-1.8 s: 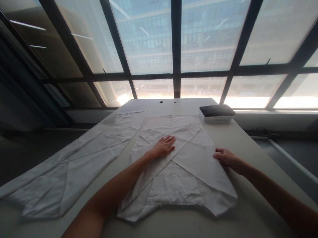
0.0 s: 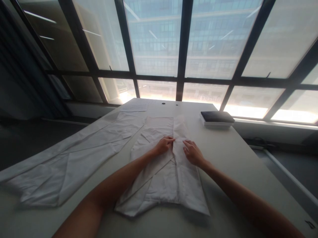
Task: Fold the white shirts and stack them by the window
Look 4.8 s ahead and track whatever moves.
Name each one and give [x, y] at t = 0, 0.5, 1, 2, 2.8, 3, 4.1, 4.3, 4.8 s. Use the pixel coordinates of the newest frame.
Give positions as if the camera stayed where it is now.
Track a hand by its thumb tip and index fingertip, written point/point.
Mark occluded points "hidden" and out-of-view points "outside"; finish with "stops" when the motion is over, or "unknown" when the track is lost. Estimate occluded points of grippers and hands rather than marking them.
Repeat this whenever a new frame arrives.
left hand: [170, 144]/[177, 140] [174, 148]/[181, 146] [173, 149]/[181, 148] [178, 122]/[176, 122] [181, 133]/[182, 127] [184, 136]/[182, 130] [178, 131]/[177, 129] stops
right hand: [184, 148]/[182, 141] [183, 143]/[182, 137] [180, 130]/[181, 126] [188, 125]/[186, 123] [182, 129]/[179, 125] [182, 125]/[181, 122] [175, 119]/[175, 118] [175, 119]/[175, 119] [174, 117]/[174, 115]

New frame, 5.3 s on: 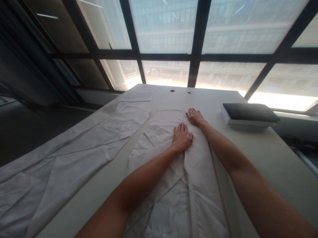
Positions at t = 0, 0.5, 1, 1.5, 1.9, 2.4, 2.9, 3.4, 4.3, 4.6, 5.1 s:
white shirt: [173, 165] [173, 165] [172, 173] [173, 175] [172, 170] [173, 168] stops
right hand: [187, 114]/[188, 110] [194, 141]/[193, 131] outside/[191, 201] outside [197, 148]/[193, 137] [196, 118]/[197, 113] [200, 117]/[200, 113] [197, 135]/[198, 126] [200, 132]/[201, 126] stops

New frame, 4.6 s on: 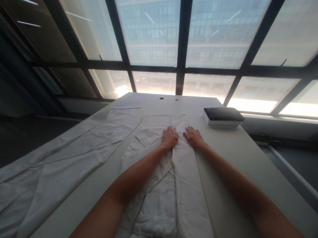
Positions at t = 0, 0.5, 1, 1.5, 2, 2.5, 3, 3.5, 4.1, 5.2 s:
white shirt: [163, 167] [163, 167] [163, 167] [163, 167] [162, 167] [162, 166] [162, 162] [159, 168] [159, 171] [172, 166]
left hand: [177, 133]/[175, 129] [177, 133]/[175, 128] [176, 132]/[175, 127] [174, 132]/[175, 128] [172, 129]/[173, 125] [175, 130]/[175, 125] [174, 119]/[173, 116] [156, 141]/[157, 135] [128, 162]/[126, 153] [170, 161]/[172, 153]
right hand: [184, 133]/[185, 128] [185, 133]/[185, 127] [187, 132]/[186, 126] [162, 167]/[166, 150] [174, 146]/[173, 138] stops

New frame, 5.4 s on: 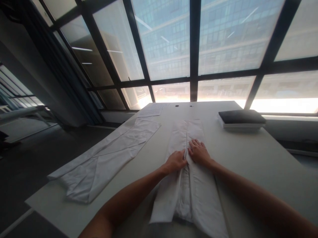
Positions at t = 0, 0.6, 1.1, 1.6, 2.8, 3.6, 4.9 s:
left hand: [186, 160]/[188, 156] [188, 159]/[188, 157] [181, 140]/[183, 136] [187, 128]/[188, 124] [184, 161]/[187, 151] [184, 158]/[187, 158] [186, 206]/[193, 182]
right hand: [189, 149]/[189, 141] [189, 149]/[187, 142] [185, 152]/[181, 147] [185, 152]/[180, 146] [193, 148]/[188, 142] [189, 152]/[185, 142] [188, 152]/[184, 145]

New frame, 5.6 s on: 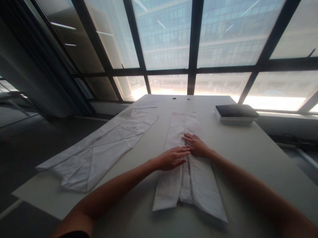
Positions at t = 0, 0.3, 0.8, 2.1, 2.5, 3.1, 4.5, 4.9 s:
left hand: [187, 163]/[194, 154] [191, 168]/[196, 155] [191, 169]/[197, 157] [192, 169]/[196, 157] [191, 169]/[196, 157] [191, 169]/[196, 157] [178, 191]/[187, 173] [157, 225]/[174, 196]
right hand: [187, 146]/[182, 138] [191, 140]/[187, 133] [182, 143]/[176, 138] [169, 118]/[170, 113] [182, 121]/[182, 116] [190, 115]/[190, 111] [204, 198]/[191, 179] [222, 204]/[206, 193]

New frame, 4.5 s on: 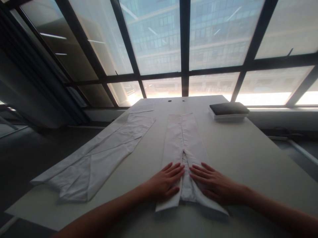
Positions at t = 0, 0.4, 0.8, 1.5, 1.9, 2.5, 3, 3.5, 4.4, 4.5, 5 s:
white shirt: [184, 152] [184, 154] [184, 154] [185, 152] [185, 143] [184, 140] [183, 140] [183, 139] [182, 139] [183, 139] [186, 156]
left hand: [179, 190]/[187, 172] [160, 225]/[176, 195] [158, 215]/[172, 195] [166, 189]/[176, 183] [166, 151]/[169, 153] [171, 140]/[170, 145] [180, 150]/[183, 140] [176, 147]/[177, 139] [179, 152]/[182, 142] [179, 154]/[182, 143] [180, 165]/[185, 154]
right hand: [204, 194]/[190, 176] [221, 198]/[206, 189] [228, 206]/[212, 193] [219, 192]/[207, 188] [209, 154]/[206, 155] [199, 144]/[199, 139] [196, 145]/[195, 136] [189, 149]/[189, 139] [190, 149]/[185, 140] [191, 150]/[186, 141] [193, 165]/[187, 152]

